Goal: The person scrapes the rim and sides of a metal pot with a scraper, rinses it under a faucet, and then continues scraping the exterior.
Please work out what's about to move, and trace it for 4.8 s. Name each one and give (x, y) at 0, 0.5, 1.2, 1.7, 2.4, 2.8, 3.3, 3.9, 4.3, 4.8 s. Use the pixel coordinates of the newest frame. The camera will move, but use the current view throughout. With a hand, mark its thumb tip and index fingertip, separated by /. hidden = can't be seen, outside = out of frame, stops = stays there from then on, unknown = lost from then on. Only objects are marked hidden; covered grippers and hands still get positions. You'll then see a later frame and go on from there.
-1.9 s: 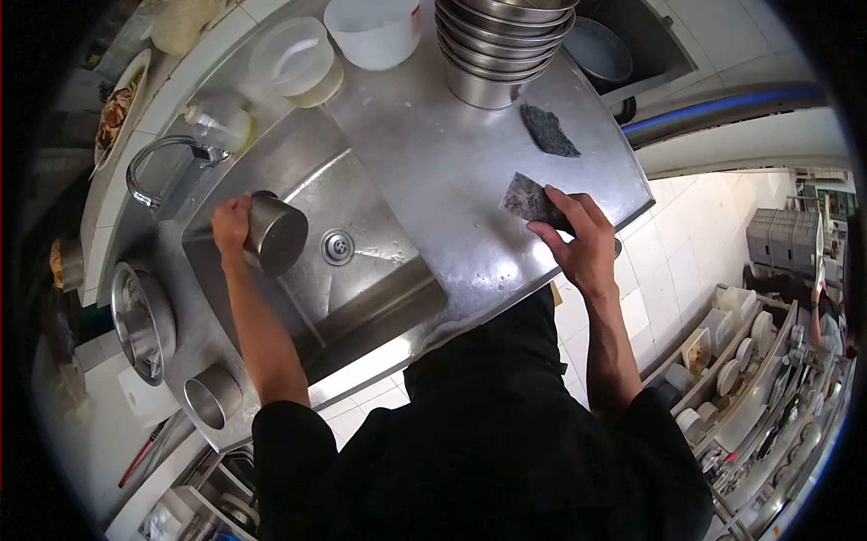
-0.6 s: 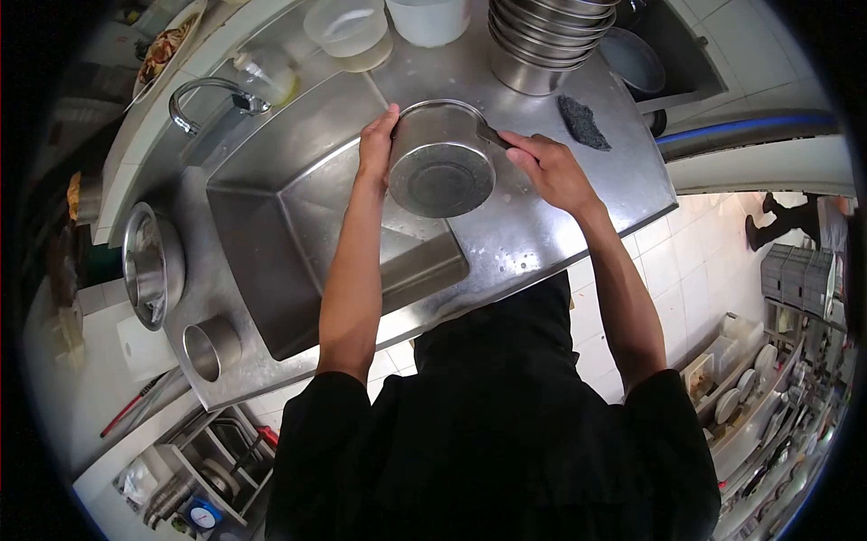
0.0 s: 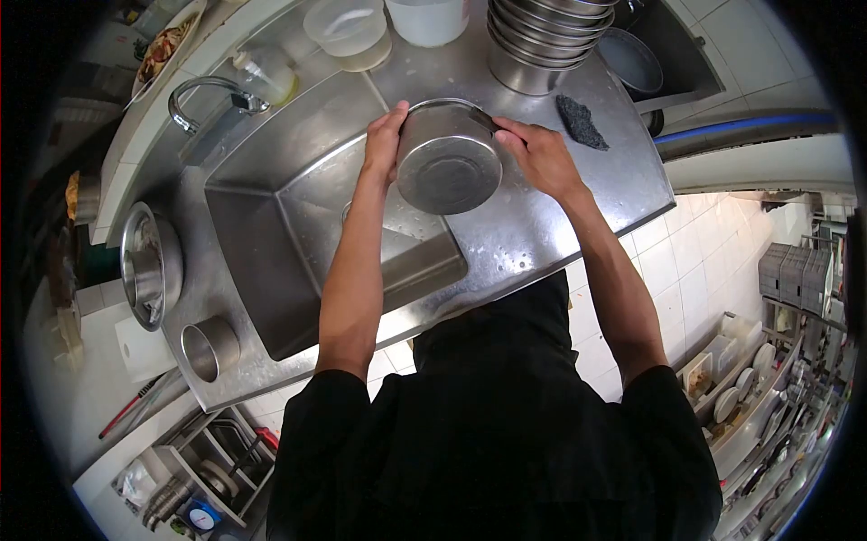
stainless steel pot: (448, 156) (463, 155) stops
metal scraper with black handle: (512, 139) (514, 133) (516, 133) (517, 134) (512, 127) stops
left hand: (404, 102)/(418, 113) (435, 97)/(441, 113) (448, 99)/(445, 121) (447, 99)/(443, 120) (445, 94)/(446, 112) (447, 91)/(450, 112) stops

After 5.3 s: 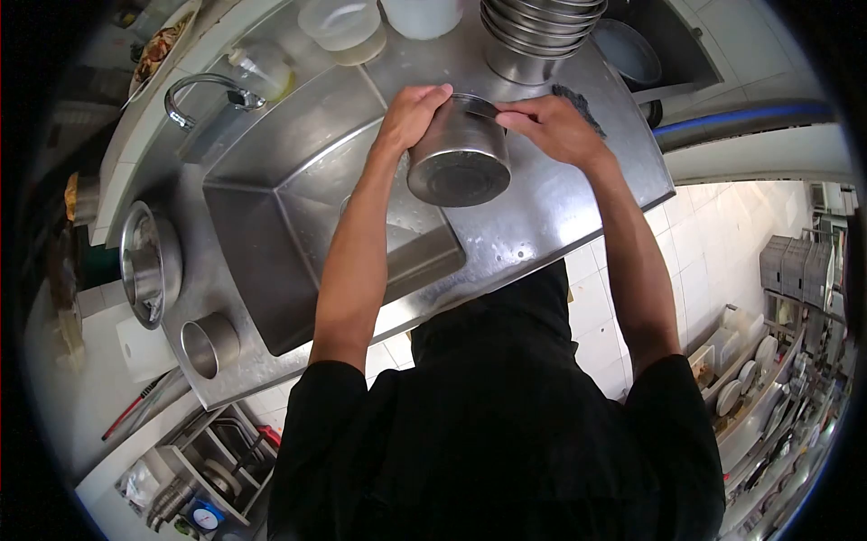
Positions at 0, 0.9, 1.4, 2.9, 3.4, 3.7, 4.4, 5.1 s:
metal scraper with black handle: (507, 116) (524, 132) (506, 121) (525, 125) (510, 124) (513, 124) (520, 131) (502, 131)
left hand: (448, 89)/(448, 108) (439, 90)/(442, 109) (441, 85)/(440, 102) (459, 97)/(439, 116) (450, 90)/(440, 112) (447, 90)/(440, 112) (443, 91)/(436, 109) (438, 97)/(421, 120)
right hand: (497, 121)/(498, 108) (512, 137)/(518, 123) (499, 122)/(504, 112) (516, 133)/(517, 113) (500, 133)/(501, 111) (501, 131)/(503, 111) (507, 137)/(511, 117) (496, 140)/(501, 118)

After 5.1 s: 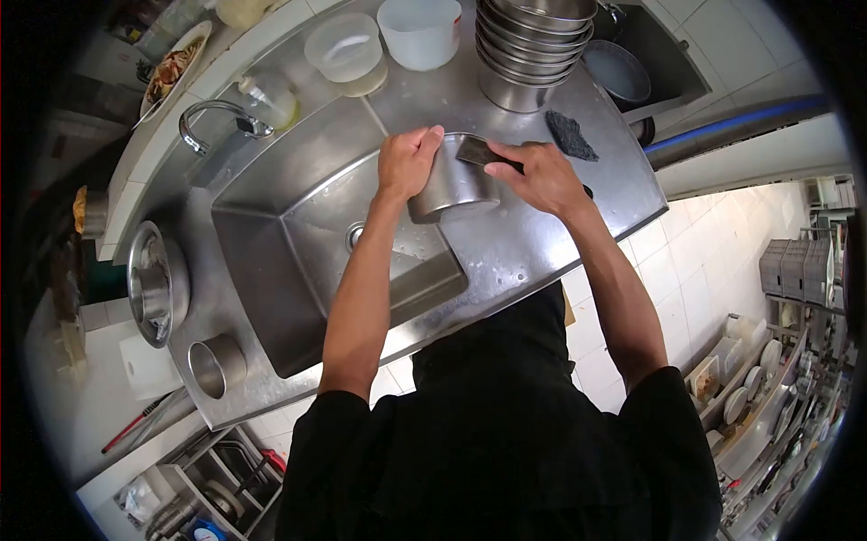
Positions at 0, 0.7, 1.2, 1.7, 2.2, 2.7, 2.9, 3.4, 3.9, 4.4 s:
metal scraper with black handle: (499, 160) (502, 178) (502, 178) (490, 181) (504, 169) (496, 153) (490, 154) (502, 153) (514, 166) (503, 171)
left hand: (438, 129)/(423, 151) (436, 141)/(430, 161) (442, 134)/(434, 154) (441, 131)/(433, 151) (447, 127)/(436, 148) (419, 119)/(422, 145) (422, 123)/(428, 146) (434, 125)/(437, 145) (428, 124)/(435, 140) (425, 124)/(430, 144)
right hand: (493, 169)/(497, 148) (488, 173)/(491, 163) (487, 164)/(491, 159) (477, 170)/(482, 155) (488, 157)/(491, 151) (497, 162)/(488, 146) (485, 160)/(478, 142) (497, 154)/(488, 144) (509, 151)/(498, 154) (494, 163)/(488, 153)

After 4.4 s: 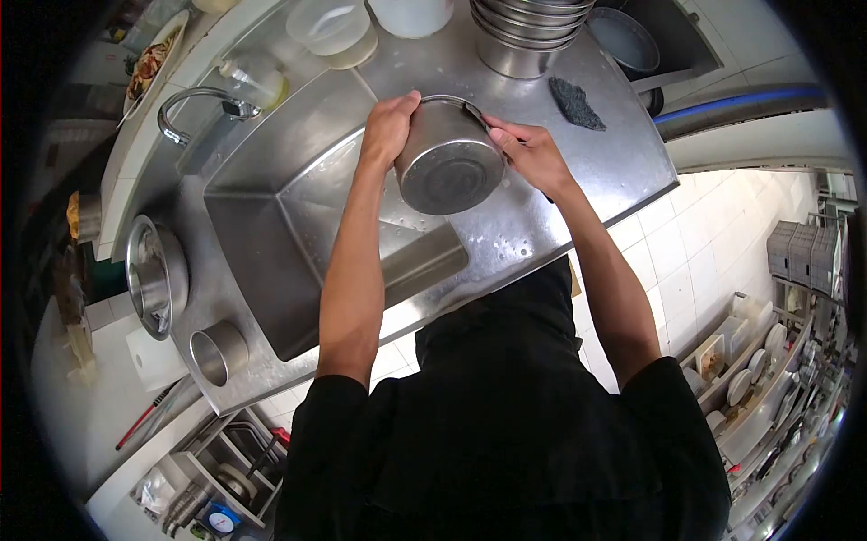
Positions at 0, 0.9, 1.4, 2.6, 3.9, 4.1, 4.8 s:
metal scraper with black handle: (503, 141) (515, 135) (510, 136) (511, 133) (495, 128) (494, 126) (485, 122)
left hand: (416, 93)/(423, 114) (424, 94)/(428, 114) (431, 90)/(428, 113) (434, 96)/(429, 122) (424, 99)/(417, 125) (422, 100)/(417, 125) (430, 102)/(417, 129)
right hand: (493, 132)/(486, 122) (505, 117)/(504, 136) (495, 124)/(487, 117) (506, 140)/(499, 125) (488, 135)/(483, 119) stops

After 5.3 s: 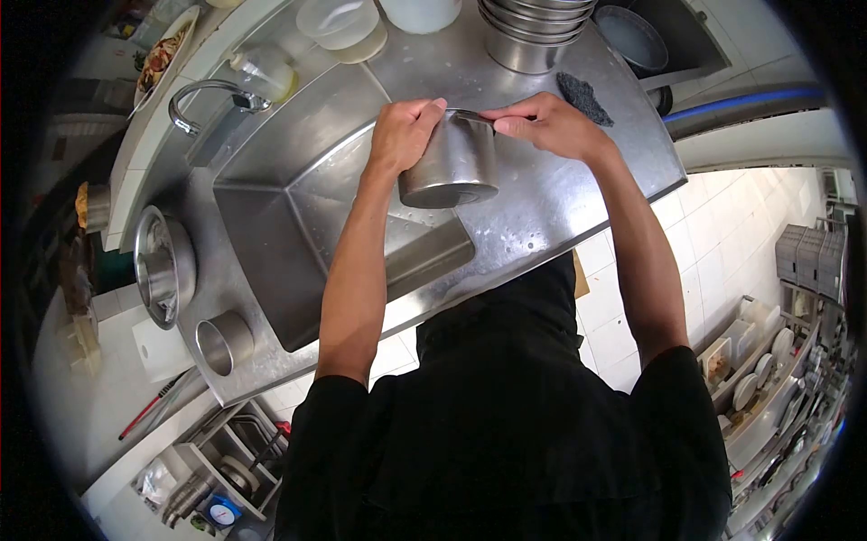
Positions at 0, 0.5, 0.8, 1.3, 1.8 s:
metal scraper with black handle: (497, 119) (511, 122) (513, 122) stops
right hand: (495, 129)/(482, 111) (500, 110)/(525, 135) stops

